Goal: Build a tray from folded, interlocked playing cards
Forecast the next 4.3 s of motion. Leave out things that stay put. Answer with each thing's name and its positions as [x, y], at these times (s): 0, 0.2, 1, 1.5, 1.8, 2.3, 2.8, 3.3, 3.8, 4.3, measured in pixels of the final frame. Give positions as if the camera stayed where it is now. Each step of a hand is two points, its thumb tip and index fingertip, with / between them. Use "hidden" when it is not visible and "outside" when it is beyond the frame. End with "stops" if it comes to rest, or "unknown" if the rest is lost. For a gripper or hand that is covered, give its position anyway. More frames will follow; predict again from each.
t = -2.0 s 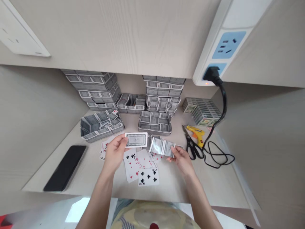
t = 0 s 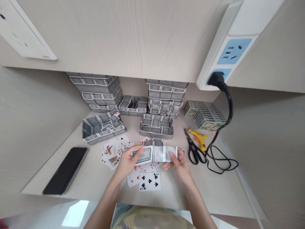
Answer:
left hand: [143, 151]/[145, 148] [144, 153]/[146, 150] [146, 154]/[147, 153] [145, 153]/[147, 153] [147, 152]/[147, 153] [149, 154]/[145, 158] [150, 152]/[146, 153] [154, 156]/[146, 150] [153, 155]/[146, 143] [152, 154]/[143, 138]
right hand: [171, 153]/[172, 151] [171, 153]/[172, 152] [168, 157]/[169, 154] [167, 157]/[167, 155] [165, 159]/[168, 154] [164, 159]/[169, 154] [165, 157]/[169, 153] [162, 157]/[166, 155] [162, 161]/[159, 157] [163, 156]/[162, 157]

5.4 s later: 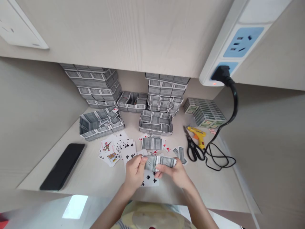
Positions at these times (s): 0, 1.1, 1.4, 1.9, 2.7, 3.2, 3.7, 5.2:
strip of interlocked folded cards: [159, 163] [152, 146] [153, 144] [150, 145] [173, 150] stops
strip of interlocked folded cards: [152, 143] hidden hidden hidden [150, 144] [148, 142] [149, 142] [150, 156]
four of clubs playing card: hidden hidden hidden hidden hidden [124, 143] [131, 143] [131, 159]
left hand: [145, 158]/[143, 169] [142, 141]/[144, 142] [139, 146]/[139, 145] [138, 159]/[142, 147] [130, 150]/[133, 143] [120, 143]/[122, 141] [126, 142]/[127, 140] [134, 149]/[133, 155]
right hand: [157, 166]/[155, 170] [162, 140]/[161, 153] [165, 142]/[166, 141] [157, 155]/[149, 140] [153, 151]/[147, 141] [147, 149]/[144, 135] [149, 149]/[146, 133] [152, 163]/[142, 148]

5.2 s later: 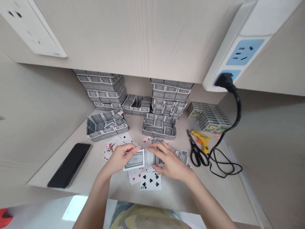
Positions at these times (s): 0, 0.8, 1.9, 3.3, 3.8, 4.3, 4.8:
strip of interlocked folded cards: [153, 158] [156, 160] [153, 152] [158, 163] [161, 166] [159, 169] [160, 170]
four of clubs playing card: [134, 160] [138, 161] [139, 134] [139, 137] [141, 146] [136, 146] [138, 148]
left hand: [138, 150]/[137, 156] [143, 150]/[142, 156] [148, 145]/[148, 145] [138, 138]/[141, 140] [145, 146]/[148, 140] [141, 147]/[144, 142] [143, 148]/[146, 143]
right hand: [155, 165]/[146, 150] [159, 168]/[150, 153] [161, 145]/[146, 155] [160, 148]/[147, 159] [160, 151]/[148, 161] [158, 154]/[147, 166] [159, 155]/[148, 166]

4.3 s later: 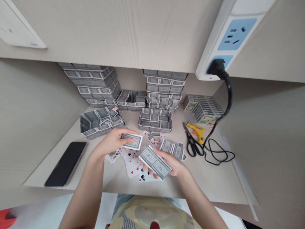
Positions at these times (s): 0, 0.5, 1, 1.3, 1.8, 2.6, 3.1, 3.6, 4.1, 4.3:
strip of interlocked folded cards: [155, 162] [156, 163] [155, 162] [155, 162] [155, 163] [154, 163] [156, 153] [155, 157] [151, 156] [142, 149]
four of clubs playing card: [132, 141] [133, 143] [136, 148] [137, 149] [138, 149] [139, 153] hidden hidden hidden hidden
left hand: [136, 142]/[139, 137] [138, 143]/[142, 138] [141, 148]/[145, 145] [141, 148]/[144, 146] [145, 148]/[149, 148] [147, 144]/[151, 146] [146, 146]/[150, 135] [149, 152]/[150, 142] [143, 146]/[145, 146] [132, 141]/[134, 141]
right hand: [154, 148]/[143, 160] [155, 149]/[144, 160] [154, 149]/[143, 161] [153, 150]/[143, 163] [153, 149]/[143, 163] [152, 148]/[142, 162] [156, 142]/[145, 152] [155, 144]/[146, 157] [154, 142]/[142, 154] [161, 139]/[147, 151]

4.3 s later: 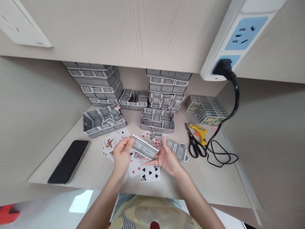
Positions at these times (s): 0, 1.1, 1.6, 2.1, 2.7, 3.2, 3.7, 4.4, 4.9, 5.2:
strip of interlocked folded cards: [144, 148] [137, 143] [137, 143] [138, 142] [139, 143] [140, 143] [141, 142] [142, 144] stops
five of clubs playing card: [150, 173] [159, 146] [159, 146] [160, 143] [160, 145] [160, 146] [161, 147] [162, 152] stops
left hand: [134, 140]/[136, 140] [128, 137]/[128, 144] [129, 137]/[129, 144] [135, 137]/[136, 142] [133, 137]/[133, 143] [132, 136]/[132, 142] [131, 135]/[131, 142] [130, 134]/[132, 140] [132, 134]/[133, 140] [135, 138]/[133, 147]
right hand: [164, 139]/[149, 151] [156, 153]/[160, 147] [156, 152]/[157, 136] [155, 150]/[155, 138] [156, 151]/[155, 139] [157, 153]/[156, 140] [157, 153]/[155, 141] [158, 159]/[155, 143] [158, 162]/[158, 142] [156, 160]/[157, 140]

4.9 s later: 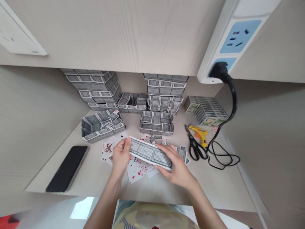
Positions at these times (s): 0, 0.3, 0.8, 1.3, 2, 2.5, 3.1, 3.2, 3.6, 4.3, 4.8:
strip of interlocked folded cards: [179, 151] [179, 151] [179, 151] [179, 151] [179, 151] [179, 151] [179, 151] [179, 151] [179, 151] [172, 152] [171, 150]
strip of interlocked folded cards: [142, 150] [142, 150] [142, 148] [142, 148] [143, 148] [145, 148] [146, 152] [145, 152] [147, 153] [142, 146] [142, 140]
left hand: [131, 139]/[133, 145] [134, 143]/[132, 152] [138, 144]/[133, 159] [138, 143]/[134, 159] [142, 145]/[138, 161] [145, 146]/[142, 162] [147, 152]/[149, 157] [148, 153]/[151, 158] [147, 153]/[149, 165] [142, 144]/[147, 155] [147, 147]/[152, 150]
right hand: [158, 167]/[157, 146] [156, 166]/[157, 144] [154, 163]/[156, 146] [154, 162]/[156, 145] [154, 161]/[155, 143] [154, 161]/[155, 143] [158, 149]/[158, 137] [158, 147]/[155, 137] [159, 148]/[159, 155] [170, 158]/[174, 143] [173, 149]/[166, 145]

